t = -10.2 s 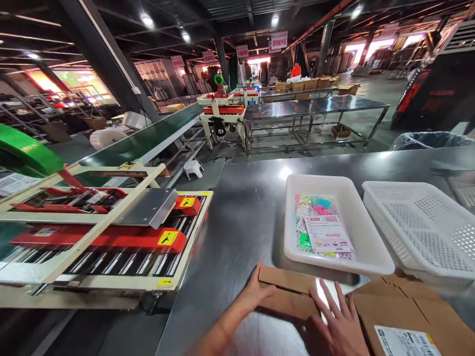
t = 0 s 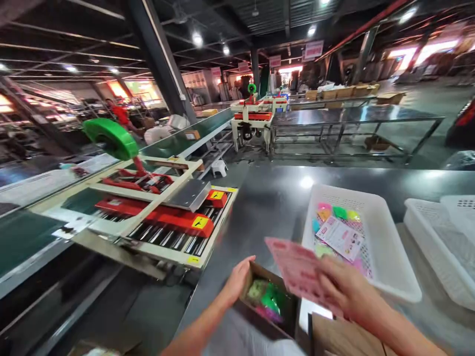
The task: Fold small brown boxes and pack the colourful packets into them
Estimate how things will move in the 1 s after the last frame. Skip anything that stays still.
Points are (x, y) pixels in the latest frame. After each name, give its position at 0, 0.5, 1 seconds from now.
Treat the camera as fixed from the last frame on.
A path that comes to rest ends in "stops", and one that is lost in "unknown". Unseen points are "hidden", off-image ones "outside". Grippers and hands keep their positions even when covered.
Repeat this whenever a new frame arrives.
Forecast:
colourful packet with pink card: (301, 272) (281, 277) (269, 280)

